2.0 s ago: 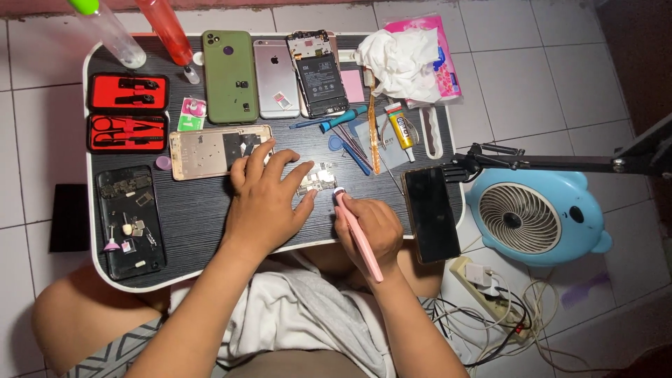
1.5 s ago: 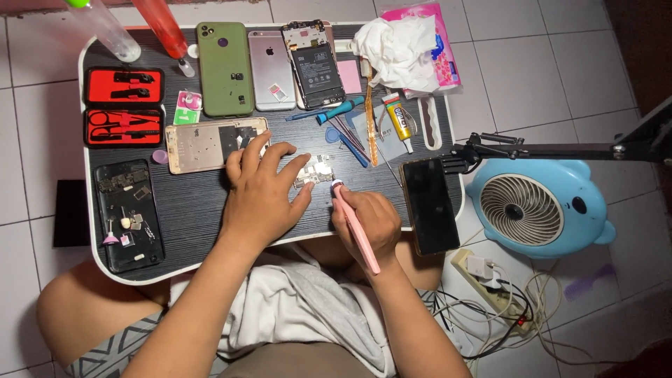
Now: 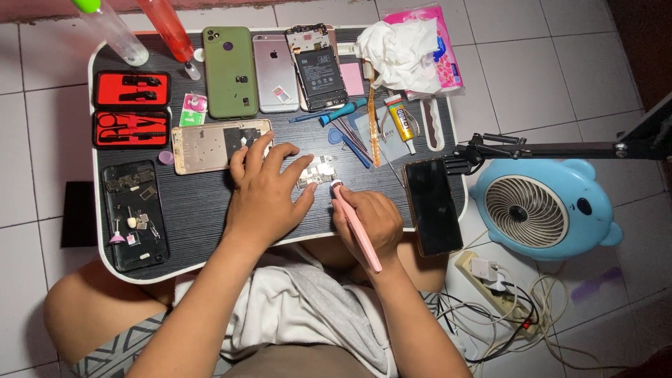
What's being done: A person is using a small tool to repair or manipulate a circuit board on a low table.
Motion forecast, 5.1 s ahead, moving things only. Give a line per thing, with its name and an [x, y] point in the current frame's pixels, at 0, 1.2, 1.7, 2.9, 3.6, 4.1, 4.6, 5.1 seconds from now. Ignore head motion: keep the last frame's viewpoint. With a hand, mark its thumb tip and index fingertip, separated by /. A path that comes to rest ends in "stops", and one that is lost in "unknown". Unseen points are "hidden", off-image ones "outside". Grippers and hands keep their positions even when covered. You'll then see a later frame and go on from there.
right hand: [335, 202]/[341, 194] [330, 219]/[334, 204] [330, 215]/[332, 202] [329, 216]/[332, 202] [331, 212]/[334, 200] stops

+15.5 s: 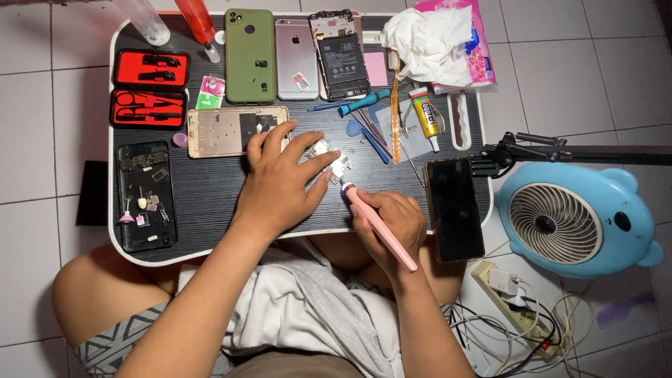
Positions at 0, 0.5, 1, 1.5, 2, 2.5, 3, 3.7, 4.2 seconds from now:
pink pen-shaped rotary tool: [379, 227] [379, 227] [393, 214] [373, 220] [374, 220] [375, 211] [373, 211] [378, 210] [378, 207]
left hand: [328, 172]/[334, 159] [329, 171]/[335, 159] [322, 179]/[328, 147] [320, 183]/[329, 144] [320, 183]/[329, 154] [319, 184]/[330, 144] [320, 184]/[331, 143] [321, 183]/[331, 139] [321, 182]/[331, 135]
right hand: [356, 210]/[360, 199] [354, 211]/[359, 202] [366, 198]/[373, 185] [351, 209]/[354, 191] [352, 208]/[354, 192] [353, 201]/[355, 185] stops

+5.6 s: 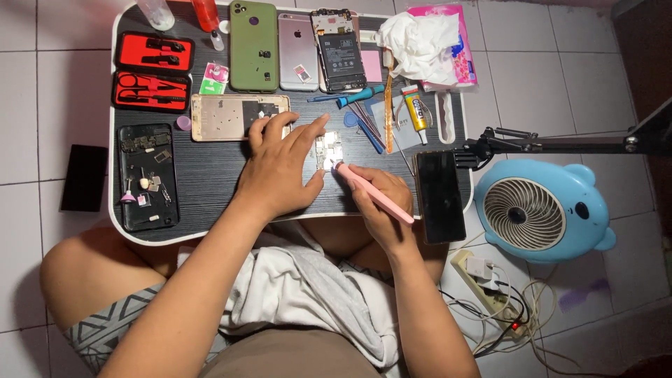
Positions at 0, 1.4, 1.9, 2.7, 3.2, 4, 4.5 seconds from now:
pink pen-shaped rotary tool: [374, 192] [376, 191] [361, 205] stops
left hand: [317, 173]/[327, 117] [315, 172]/[316, 104] [324, 177]/[318, 105] [321, 173]/[328, 112] stops

